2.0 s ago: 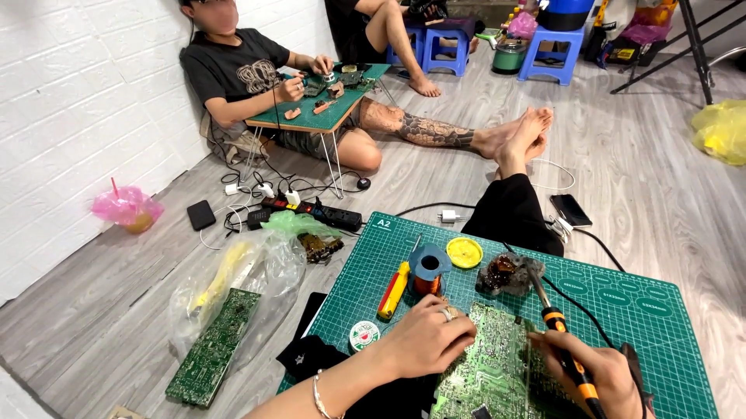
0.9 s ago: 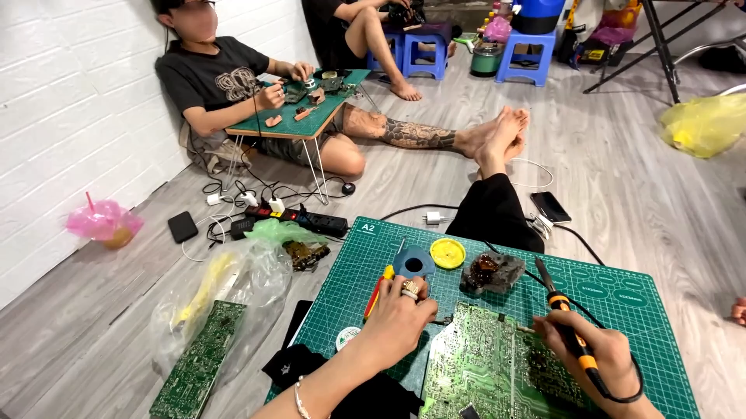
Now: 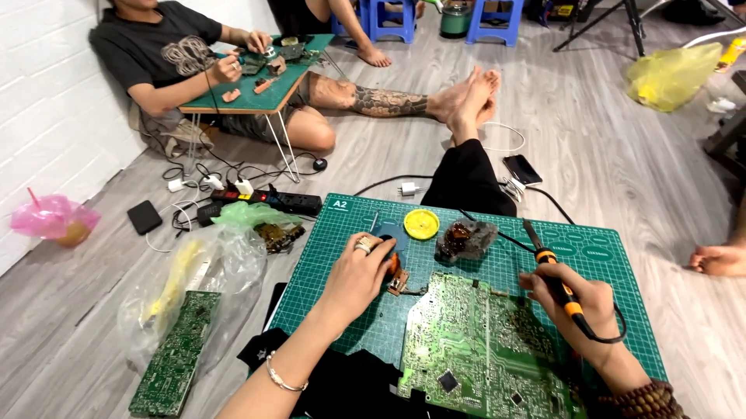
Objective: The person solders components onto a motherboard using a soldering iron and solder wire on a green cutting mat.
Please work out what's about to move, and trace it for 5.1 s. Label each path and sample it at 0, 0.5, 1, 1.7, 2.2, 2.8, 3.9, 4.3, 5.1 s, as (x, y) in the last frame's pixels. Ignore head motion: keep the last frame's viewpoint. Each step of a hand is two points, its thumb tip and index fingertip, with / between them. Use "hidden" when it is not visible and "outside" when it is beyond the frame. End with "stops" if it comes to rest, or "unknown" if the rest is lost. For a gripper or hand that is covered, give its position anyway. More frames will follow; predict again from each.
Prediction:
black and orange soldering iron: (550, 268) (540, 268) (534, 272) (519, 276) (513, 280) (506, 284) (504, 287) (496, 294) (555, 266)
blue spool of solder wire: (388, 244) (393, 261) (391, 265) (394, 261) (394, 259) (402, 262) (410, 251) stops
left hand: (385, 262)/(392, 240) (406, 274)/(387, 261) (394, 276)/(388, 266) (409, 280)/(389, 270) (398, 275)/(396, 260) (409, 279)/(395, 265) (444, 299)/(455, 280) (451, 307)/(455, 298) (444, 306)/(448, 308)
right hand: (532, 284)/(533, 273) (520, 291)/(523, 275) (518, 297)/(519, 282) (508, 301)/(508, 283) (502, 313)/(497, 292) (493, 315)/(488, 297) (493, 322)/(486, 299) (488, 327)/(479, 304) (568, 264)/(547, 246)

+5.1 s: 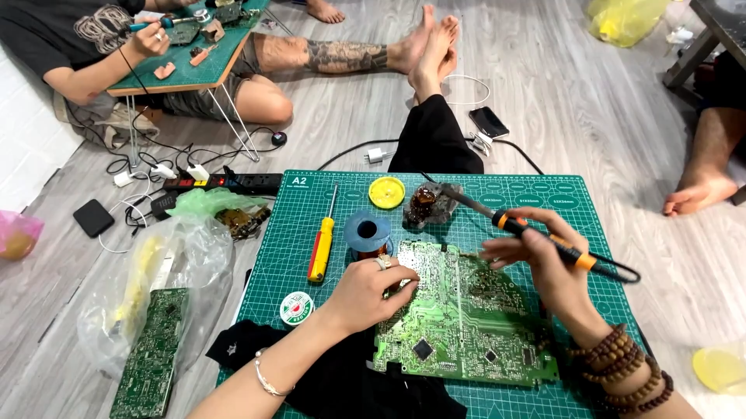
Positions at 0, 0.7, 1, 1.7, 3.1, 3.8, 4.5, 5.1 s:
black and orange soldering iron: (519, 229) (535, 218) (530, 232) (511, 258) (505, 262) stops
left hand: (411, 282)/(415, 282) (393, 270)/(395, 273) (399, 276)/(404, 278) (390, 282)/(390, 286) stops
right hand: (531, 226)/(510, 209) (603, 208)/(533, 185) (547, 219)/(518, 216) (505, 246)/(497, 255) (497, 251)/(495, 262) stops

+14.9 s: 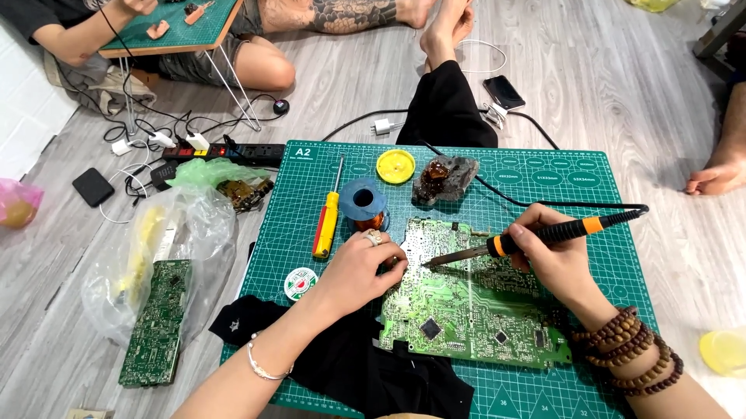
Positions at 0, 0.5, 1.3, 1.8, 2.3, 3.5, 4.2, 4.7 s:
right hand: (512, 227)/(507, 241) (514, 226)/(510, 239) (513, 226)/(507, 239) (513, 223)/(511, 243) (514, 233)/(511, 242) (522, 235)/(515, 246) (516, 230)/(512, 241) (525, 228)/(522, 246)

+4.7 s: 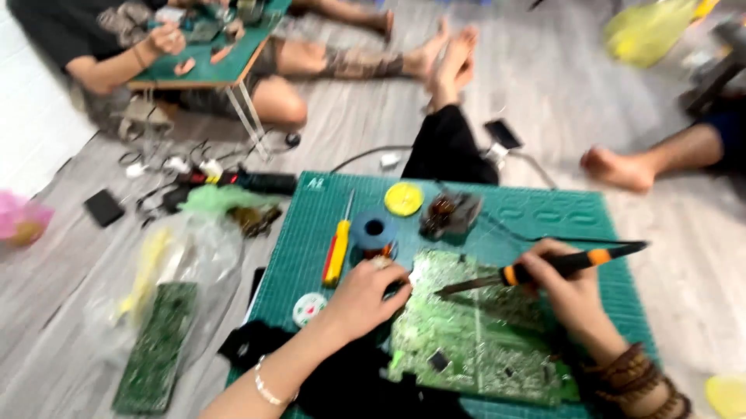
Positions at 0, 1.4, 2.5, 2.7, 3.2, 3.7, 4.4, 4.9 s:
right hand: (527, 255)/(524, 272) (522, 258)/(519, 265) (526, 249)/(520, 265) (522, 252)/(515, 267) (515, 254)/(510, 266) (519, 255)/(513, 268) stops

